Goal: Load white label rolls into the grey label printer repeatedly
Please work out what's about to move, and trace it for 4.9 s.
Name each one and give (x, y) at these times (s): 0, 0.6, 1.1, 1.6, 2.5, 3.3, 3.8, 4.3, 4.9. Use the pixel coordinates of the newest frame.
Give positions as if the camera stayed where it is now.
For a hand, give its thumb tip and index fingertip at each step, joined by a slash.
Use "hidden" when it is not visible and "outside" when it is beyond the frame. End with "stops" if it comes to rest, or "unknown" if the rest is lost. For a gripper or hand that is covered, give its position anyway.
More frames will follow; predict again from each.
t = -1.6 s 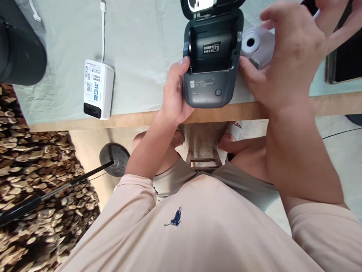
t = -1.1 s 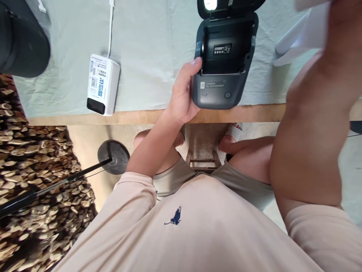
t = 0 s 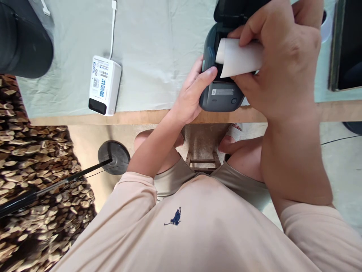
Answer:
grey label printer: (222, 79) (221, 76) (219, 70) (220, 65) (228, 61) (226, 63) (221, 61) (231, 69) (227, 71)
white label roll with narrow core: (239, 57) (239, 56) (232, 50) (225, 55) (227, 83) (220, 96) (211, 93) (235, 65) (236, 69)
left hand: (212, 69)/(223, 50) (213, 69)/(221, 51) (209, 66)/(220, 53) (203, 64)/(217, 58) (215, 89)/(216, 50) (199, 69)/(217, 53) (187, 71)/(196, 76) (210, 68)/(224, 56) (215, 70)/(224, 59)
right hand: (237, 65)/(246, 40) (241, 72)/(245, 38) (252, 63)/(239, 38) (227, 87)/(222, 71) (264, 58)/(260, 17) unknown

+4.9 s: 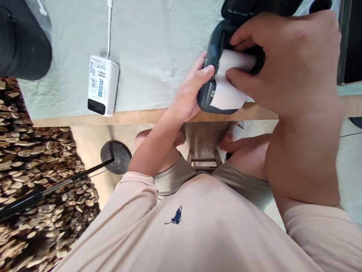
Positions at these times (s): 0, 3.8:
grey label printer: (225, 66) (230, 61)
white label roll with narrow core: (235, 64) (269, 58)
white label roll with wide black core: (321, 8) (230, 67)
left hand: (213, 67)/(222, 54) (219, 79)/(221, 57)

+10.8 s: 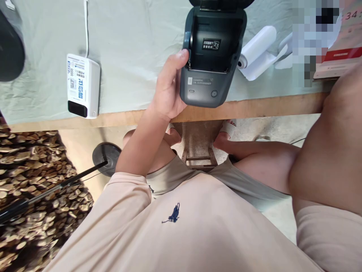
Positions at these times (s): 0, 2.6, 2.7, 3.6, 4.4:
grey label printer: (212, 59) (210, 61) (204, 63) (204, 71) (215, 64)
white label roll with wide black core: (322, 23) hidden hidden (215, 62) (211, 74)
left hand: (170, 67)/(188, 74) (181, 64)/(195, 68) (185, 60)/(197, 56) (195, 64)/(204, 53) (202, 89)/(210, 52)

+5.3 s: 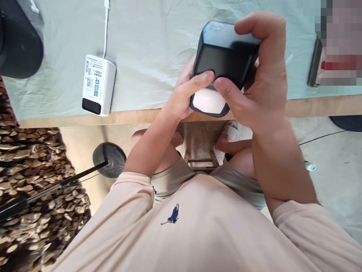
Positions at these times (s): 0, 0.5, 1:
grey label printer: (223, 68) (219, 60) (222, 59)
white label roll with wide black core: (209, 100) (209, 92) (212, 90)
left hand: (191, 82)/(201, 73) (185, 66)/(194, 75) (188, 63)/(200, 70)

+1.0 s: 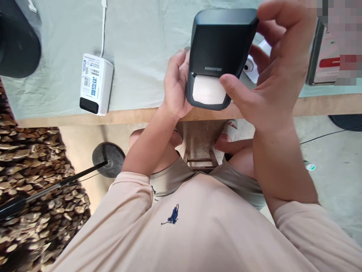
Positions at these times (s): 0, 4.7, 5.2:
grey label printer: (219, 57) (224, 64) (224, 65)
white label roll with narrow core: (253, 62) (318, 23) (298, 23)
left hand: (185, 61)/(198, 68) (203, 62)/(216, 59) (204, 61)/(221, 51)

